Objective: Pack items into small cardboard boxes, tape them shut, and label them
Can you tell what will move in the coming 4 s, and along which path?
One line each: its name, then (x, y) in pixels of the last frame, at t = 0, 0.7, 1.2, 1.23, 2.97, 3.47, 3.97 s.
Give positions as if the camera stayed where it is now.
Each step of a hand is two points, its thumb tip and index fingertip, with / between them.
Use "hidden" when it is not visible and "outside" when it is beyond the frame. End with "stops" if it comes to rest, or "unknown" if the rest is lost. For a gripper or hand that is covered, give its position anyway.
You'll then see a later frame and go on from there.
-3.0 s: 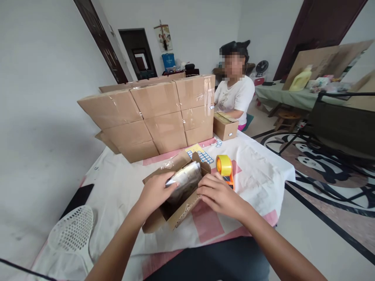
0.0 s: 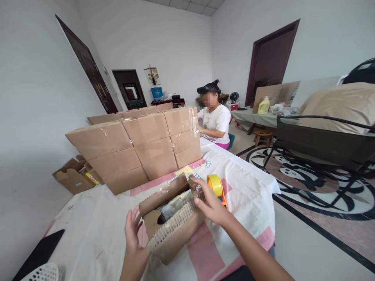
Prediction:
tape dispenser with yellow roll: (216, 190) (216, 190) (216, 190) (215, 191) outside outside (226, 235)
left hand: (156, 230)/(128, 211) (140, 231)/(151, 214) (175, 231)/(181, 217) (174, 231)/(180, 217) outside unknown
right hand: (193, 198)/(192, 180) (190, 195)/(191, 176) (218, 183)/(224, 177) (218, 183)/(223, 179) (282, 266)/outside (254, 248)/outside (243, 235)/(225, 211)

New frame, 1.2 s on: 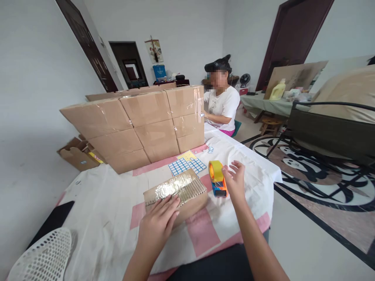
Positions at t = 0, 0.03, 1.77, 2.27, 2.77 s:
tape dispenser with yellow roll: (217, 177) (217, 177) outside (233, 280) (228, 222)
left hand: (175, 211)/(182, 199) (174, 211)/(181, 199) outside unknown
right hand: (221, 169)/(228, 164) (221, 169)/(226, 166) (283, 254)/outside (257, 237)/outside (247, 224)/(228, 198)

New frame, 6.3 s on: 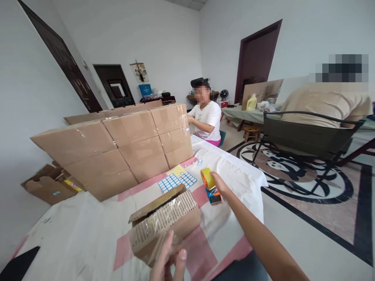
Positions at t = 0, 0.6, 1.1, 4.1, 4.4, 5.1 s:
small cardboard box: (165, 223) (165, 223) (165, 213) hidden (163, 219) (169, 217)
strip of clear tape: (159, 248) (175, 228) (170, 202) hidden (167, 205) (169, 202)
small blue-edged label: hidden hidden hidden (199, 158) (206, 178) (199, 214)
left hand: (180, 239)/(171, 229) (185, 236)/(180, 222) (163, 217)/(163, 196) unknown
right hand: (209, 168)/(207, 174) (167, 220)/(173, 223) (175, 188)/(181, 192) (199, 155)/(200, 156) (206, 177)/(206, 173) (200, 211)/(199, 212)

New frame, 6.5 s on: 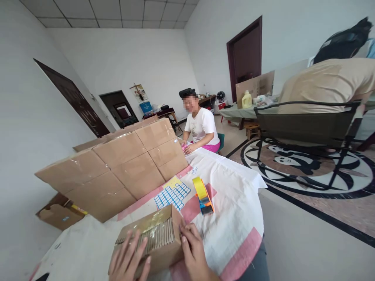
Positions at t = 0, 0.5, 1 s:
small cardboard box: (149, 242) (142, 247) (163, 222)
strip of clear tape: (151, 227) (140, 232) (165, 206)
right hand: (184, 236)/(176, 232) (176, 255)/(168, 237) (201, 251)/(198, 223)

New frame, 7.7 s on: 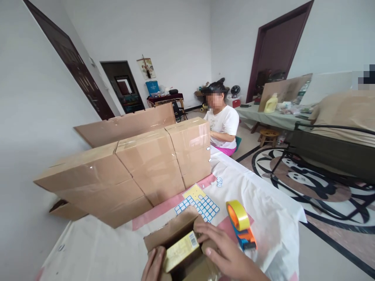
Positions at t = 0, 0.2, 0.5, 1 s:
right hand: (208, 249)/(200, 225) (217, 239)/(206, 228) (206, 242)/(202, 234) (209, 250)/(206, 248)

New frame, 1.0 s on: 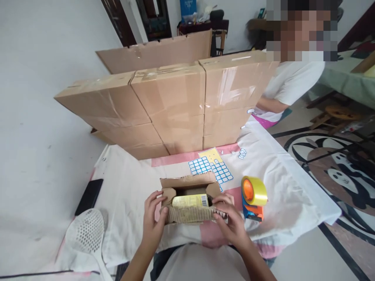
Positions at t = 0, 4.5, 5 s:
small cardboard box: (190, 201) (182, 204) (182, 204)
tape dispenser with yellow roll: (254, 197) (245, 219) (233, 219)
right hand: (216, 212)/(214, 211) (271, 216)/(256, 211) (265, 218)/(253, 220)

